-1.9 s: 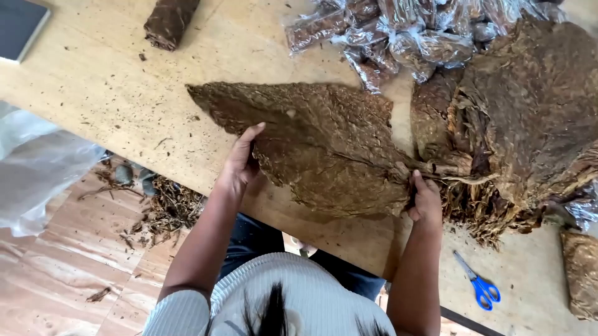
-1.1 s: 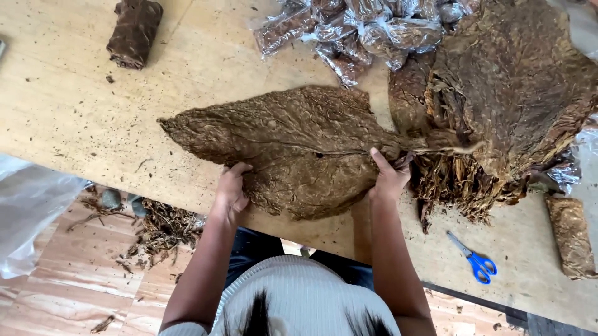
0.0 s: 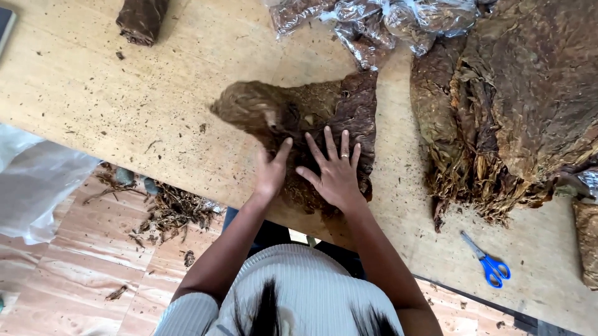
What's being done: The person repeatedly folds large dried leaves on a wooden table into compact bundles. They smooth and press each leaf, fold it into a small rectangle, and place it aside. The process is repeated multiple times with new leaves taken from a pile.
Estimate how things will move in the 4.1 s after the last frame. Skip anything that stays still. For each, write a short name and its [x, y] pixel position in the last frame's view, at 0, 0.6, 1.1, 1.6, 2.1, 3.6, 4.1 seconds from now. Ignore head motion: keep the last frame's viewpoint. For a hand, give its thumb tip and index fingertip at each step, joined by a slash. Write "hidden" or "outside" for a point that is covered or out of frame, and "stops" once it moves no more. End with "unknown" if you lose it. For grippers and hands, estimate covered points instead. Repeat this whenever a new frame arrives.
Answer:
large dried brown tobacco leaf: [313, 135] [338, 138] [336, 139] [339, 143] [334, 142] [359, 162] [359, 160]
left hand: [302, 123]/[289, 122] [352, 169]/[340, 129] [349, 183]/[326, 127] [342, 186]/[333, 136] [330, 157]/[338, 137] [358, 194]/[367, 168] [353, 171]/[361, 167]
right hand: [296, 168]/[308, 134] [306, 169]/[313, 148] [325, 184]/[330, 182] [349, 166]/[350, 141] [342, 168]/[342, 143] [375, 206]/[376, 180] [402, 194]/[385, 178]

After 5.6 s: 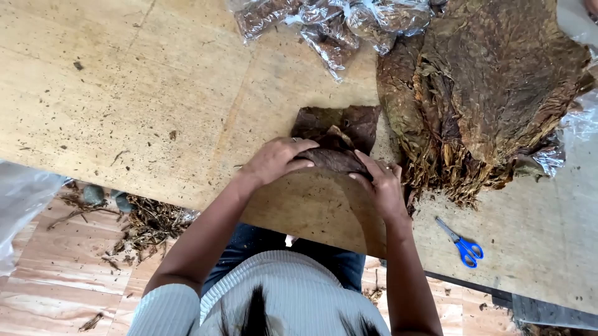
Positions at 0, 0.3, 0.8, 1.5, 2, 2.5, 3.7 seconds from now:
large dried brown tobacco leaf: [335, 149] [334, 155] [338, 144] [345, 132] [350, 137] [352, 148] [559, 226]
left hand: [309, 166]/[316, 149] [305, 150]/[309, 143] [310, 133]/[309, 135] [336, 149]/[335, 116] [341, 147]/[336, 104] [338, 133]/[326, 104] [323, 196]/[332, 168]
right hand: [352, 176]/[357, 150] [354, 166]/[364, 148] [344, 174]/[341, 160] [361, 129]/[382, 129] [365, 140]/[369, 132] [370, 174]/[384, 154] [567, 268]/[575, 242]

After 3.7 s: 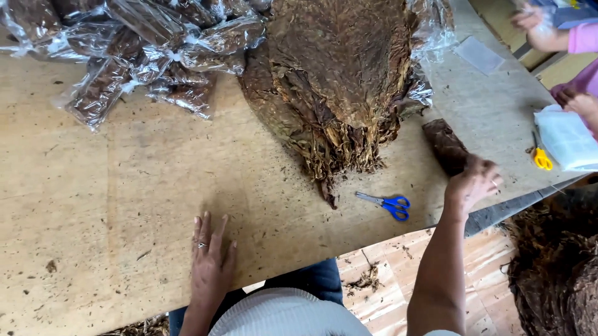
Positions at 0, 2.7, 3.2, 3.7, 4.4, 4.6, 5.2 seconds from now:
large dried speckled brown tobacco leaf: [344, 56] [344, 56] [340, 50] [323, 79] [147, 203] [186, 221] [189, 214]
right hand: [474, 181]/[467, 157] [320, 307]/[310, 310] [380, 145]/[330, 133] [243, 144]/[234, 139] [281, 127]/[261, 122] [298, 161]/[281, 157] [268, 189]/[263, 186]

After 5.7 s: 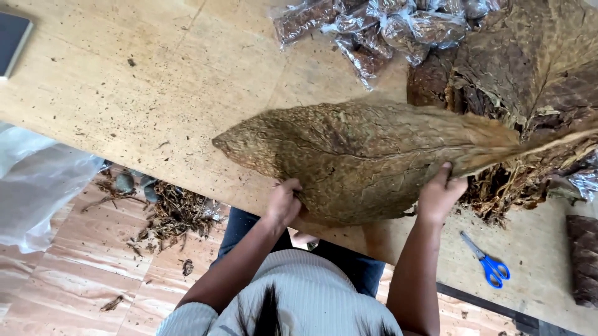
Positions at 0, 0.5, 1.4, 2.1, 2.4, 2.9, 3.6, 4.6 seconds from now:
large dried speckled brown tobacco leaf: [350, 159] [314, 153] [344, 157] [347, 154] [343, 159] [342, 160] [346, 140] [338, 146]
left hand: [301, 192]/[300, 177] [301, 180]/[302, 168] [348, 190]/[349, 154] [347, 196]/[346, 163] [351, 203]/[345, 161] [294, 173]/[326, 162] [316, 156]/[305, 167] [316, 168]/[320, 148]
right hand: [445, 165]/[444, 161] [302, 184]/[301, 148] [300, 190]/[305, 164] [318, 219]/[326, 197] [348, 181]/[350, 154] [380, 181]/[357, 164] [381, 162]/[372, 166] [371, 168]/[367, 155]

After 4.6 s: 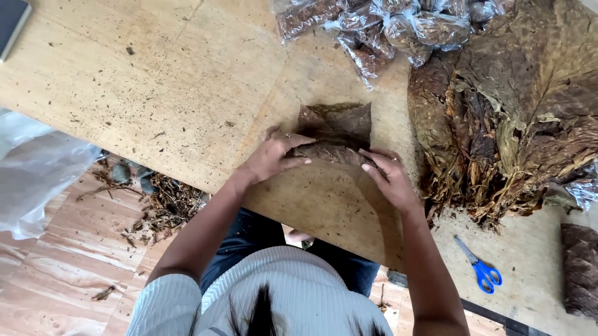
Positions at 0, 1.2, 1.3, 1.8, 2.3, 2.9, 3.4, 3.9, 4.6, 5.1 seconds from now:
large dried speckled brown tobacco leaf: [333, 142] [331, 115] [331, 115] [408, 135] [542, 257] [558, 254] [556, 263] stops
large dried olive-brown torn tobacco leaf: [537, 79] [537, 79] [537, 79] [537, 79] [537, 79] [537, 79] [550, 88] [527, 97] [270, 49] [292, 152]
left hand: [309, 164]/[314, 143] [297, 107]/[292, 99] [292, 117]/[291, 110] [304, 159]/[307, 142] [300, 173]/[307, 158] [300, 173]/[306, 160] [297, 174]/[304, 162] [297, 174]/[305, 161] [302, 154]/[311, 136] [219, 141]/[245, 132]
right hand: [365, 166]/[362, 153] [360, 117]/[365, 108] [358, 117]/[366, 113] [440, 154]/[454, 150] [558, 283]/[578, 294] [556, 265]/[584, 286] [518, 176]/[513, 164] [428, 138]/[428, 120] outside [485, 125]/[492, 132]

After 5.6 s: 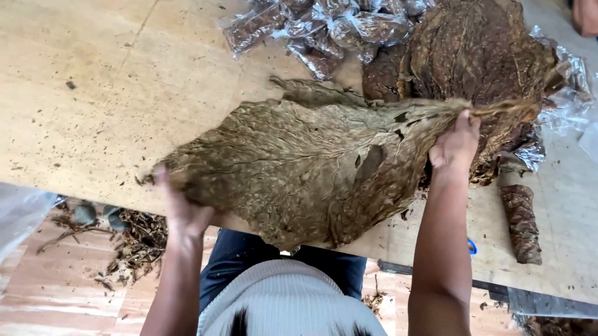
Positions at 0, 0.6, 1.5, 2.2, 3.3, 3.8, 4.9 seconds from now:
large dried olive-brown torn tobacco leaf: [313, 163] [276, 167] [266, 170] [260, 169] [289, 155] [286, 161] [299, 151]
left hand: [153, 163]/[194, 158] [201, 160]/[226, 151] [201, 157]/[203, 171] [332, 102]/[331, 96] [324, 162]/[325, 134] [279, 147]/[274, 121] [253, 114]/[253, 127]
right hand: [469, 115]/[480, 116] [224, 141]/[218, 134] [278, 176]/[294, 141] [279, 177]/[300, 138] [346, 143]/[341, 127] [310, 188]/[325, 158] [255, 177]/[280, 141]

